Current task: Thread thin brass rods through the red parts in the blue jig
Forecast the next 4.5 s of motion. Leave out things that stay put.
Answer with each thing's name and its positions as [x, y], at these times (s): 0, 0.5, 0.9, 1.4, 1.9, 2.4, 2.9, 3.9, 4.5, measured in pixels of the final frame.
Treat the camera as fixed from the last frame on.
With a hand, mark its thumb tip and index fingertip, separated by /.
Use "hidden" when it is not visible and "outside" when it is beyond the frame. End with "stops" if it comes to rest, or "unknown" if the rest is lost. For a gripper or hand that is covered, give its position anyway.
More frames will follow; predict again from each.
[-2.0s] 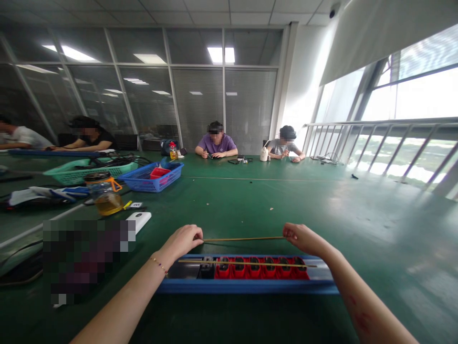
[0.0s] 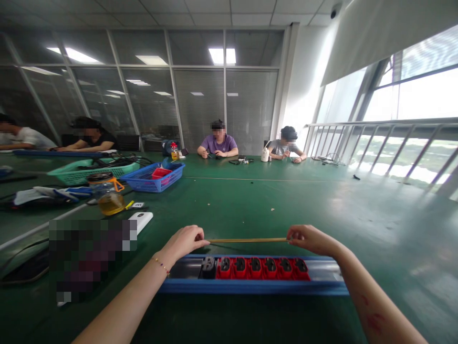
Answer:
thin brass rod: [243, 241] [242, 240] [241, 242] [242, 237] [250, 234] [252, 258] [252, 260] [250, 259] [240, 229]
thin brass rod: [245, 241] [242, 240] [241, 242] [242, 237] [250, 234] [252, 258] [252, 260] [250, 261] [245, 261]
thin brass rod: [246, 240] [242, 240] [241, 242] [242, 237] [251, 235] [252, 260] [252, 262] [250, 263] [247, 264]
left hand: [209, 242]/[202, 243] [205, 242]/[204, 242] [201, 241]/[204, 243] [199, 236]/[204, 238] [210, 235]/[212, 235] [210, 259]/[207, 261] [211, 260]/[205, 264] [202, 255]/[200, 260] [192, 225]/[189, 226]
right hand: [291, 241]/[289, 241] [281, 241]/[275, 238] [285, 242]/[277, 242] [286, 242]/[281, 242] [294, 242]/[292, 241] [299, 265]/[305, 265] [297, 263]/[303, 260] [297, 264]/[302, 261] [303, 265]/[306, 263]

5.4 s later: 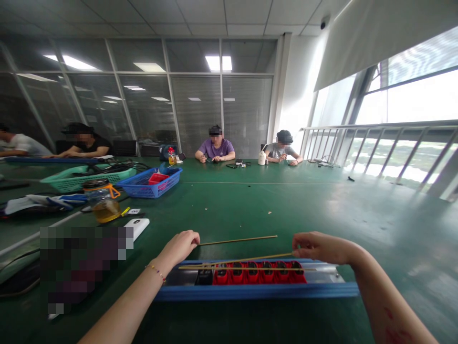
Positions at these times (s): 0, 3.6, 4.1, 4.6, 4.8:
thin brass rod: [242, 260] [240, 242] stops
thin brass rod: [243, 269] [243, 269] [243, 269] [259, 264] [243, 245]
left hand: [197, 244]/[199, 247] [201, 234]/[201, 239] [202, 257]/[199, 258] [199, 263]/[196, 270] [199, 247]/[195, 253]

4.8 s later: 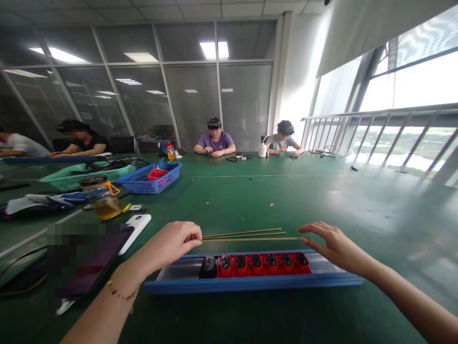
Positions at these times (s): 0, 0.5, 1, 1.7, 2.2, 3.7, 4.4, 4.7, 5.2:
thin brass rod: [240, 232] [242, 232] [242, 239] [251, 227] [248, 237] [251, 258] [247, 256] [245, 244] [238, 225]
thin brass rod: [243, 236] [242, 236] [242, 239] [251, 227] [248, 237] [251, 259] [247, 259] stops
thin brass rod: [248, 239] [244, 240] [242, 239] [251, 227] [248, 238] [250, 261] stops
left hand: [202, 241]/[199, 248] [205, 242]/[205, 244] [203, 240]/[207, 240] [217, 229]/[215, 233] [212, 231]/[203, 244] [208, 262]/[206, 261] [205, 254]/[200, 259] [202, 235]/[203, 238] [196, 224]/[197, 227]
right hand: [305, 239]/[298, 232] [284, 235]/[282, 238] [283, 238]/[274, 236] [294, 227]/[287, 229] [286, 243]/[294, 250] [296, 256]/[302, 254] [297, 256]/[301, 255] [300, 259]/[302, 255] [306, 257]/[311, 261]

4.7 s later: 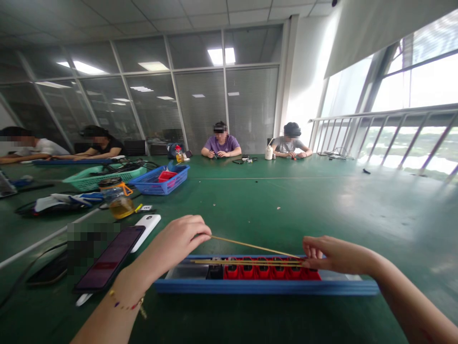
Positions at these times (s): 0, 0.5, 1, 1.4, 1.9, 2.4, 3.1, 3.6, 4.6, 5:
thin brass rod: [252, 247] [244, 227] [248, 236] [249, 238] [249, 238] [251, 238] [250, 237] stops
thin brass rod: [252, 261] [252, 260] [252, 258] [267, 247] [286, 221] [256, 238] [252, 237] [252, 237] [247, 238] [247, 239]
thin brass rod: [252, 264] [252, 264] [252, 264] [252, 264] [252, 264] [252, 264] [252, 264] [249, 251] [247, 238] [247, 239]
left hand: [210, 236]/[211, 239] [204, 225]/[204, 227] [208, 239]/[210, 242] [208, 239]/[211, 242] [208, 239]/[211, 242] [217, 242]/[211, 243] [209, 240]/[211, 242] stops
right hand: [308, 264]/[310, 260] [315, 263]/[319, 267] [315, 257]/[320, 262] [326, 227]/[325, 236] [342, 211]/[338, 222] [300, 236]/[296, 237] [308, 248]/[306, 250] unknown

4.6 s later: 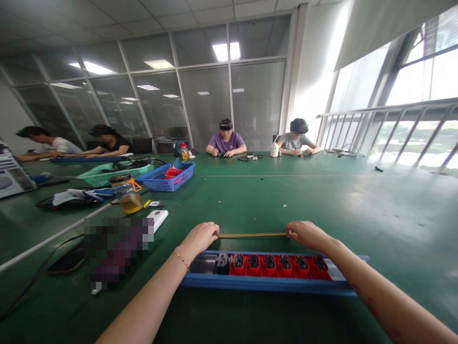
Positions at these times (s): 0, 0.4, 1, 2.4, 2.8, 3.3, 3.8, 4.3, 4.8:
thin brass rod: [253, 235] [253, 236] [261, 227] [266, 258] [264, 257] [266, 245] [259, 232] [257, 235] [257, 236]
thin brass rod: [253, 235] [253, 236] [260, 227] [266, 259] [264, 259] [260, 259] [261, 258] [259, 257] [267, 244]
thin brass rod: [253, 235] [253, 236] [261, 227] [266, 261] [264, 261] stops
left hand: [217, 237]/[218, 238] [214, 236]/[219, 237] [218, 229]/[221, 229] [224, 256]/[220, 256] [221, 254]/[219, 257] [224, 232]/[225, 237] [219, 228]/[220, 231] [216, 237]/[218, 239] [217, 237]/[219, 239]
right hand: [291, 234]/[288, 235] [295, 235]/[288, 234] [305, 232]/[302, 232] [317, 260]/[320, 258] [318, 261]/[322, 260] [318, 260]/[317, 255] [330, 255]/[321, 241] [318, 263]/[314, 266] [327, 245]/[325, 249]

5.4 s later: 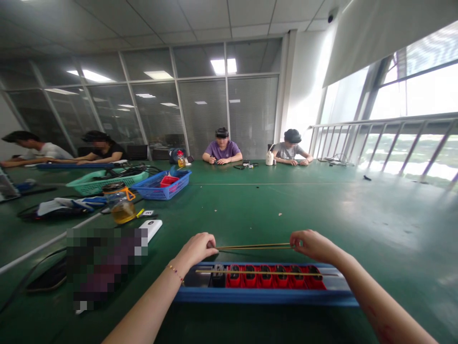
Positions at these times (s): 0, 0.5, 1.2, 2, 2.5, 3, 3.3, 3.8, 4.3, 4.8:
thin brass rod: [253, 247] [255, 246] [256, 245] [253, 245] [249, 245] [246, 243] [250, 239] [262, 243] [266, 250] [266, 267]
thin brass rod: [255, 247] [257, 246] [259, 245] [253, 245] [249, 245] [246, 244] [250, 239] [261, 243] [265, 251] [265, 267]
thin brass rod: [259, 272] [259, 272] [256, 270] [253, 246] [249, 245] [246, 244] [250, 239] [262, 244] [266, 251] [266, 268]
left hand: [219, 250]/[214, 250] [214, 247]/[214, 249] [212, 247]/[214, 248] [219, 248]/[213, 248] [213, 248]/[215, 249] [211, 248]/[214, 250] [216, 246]/[215, 248] [229, 242]/[227, 251] [223, 248]/[219, 254] [222, 265]/[221, 262]
right hand: [299, 246]/[292, 248] [299, 249]/[294, 250] [311, 264]/[308, 272] [295, 243]/[292, 246] [285, 246]/[275, 241] [286, 244]/[281, 244] [285, 236]/[278, 234] [299, 240]/[292, 237] [315, 246]/[315, 257] [314, 266]/[314, 266]

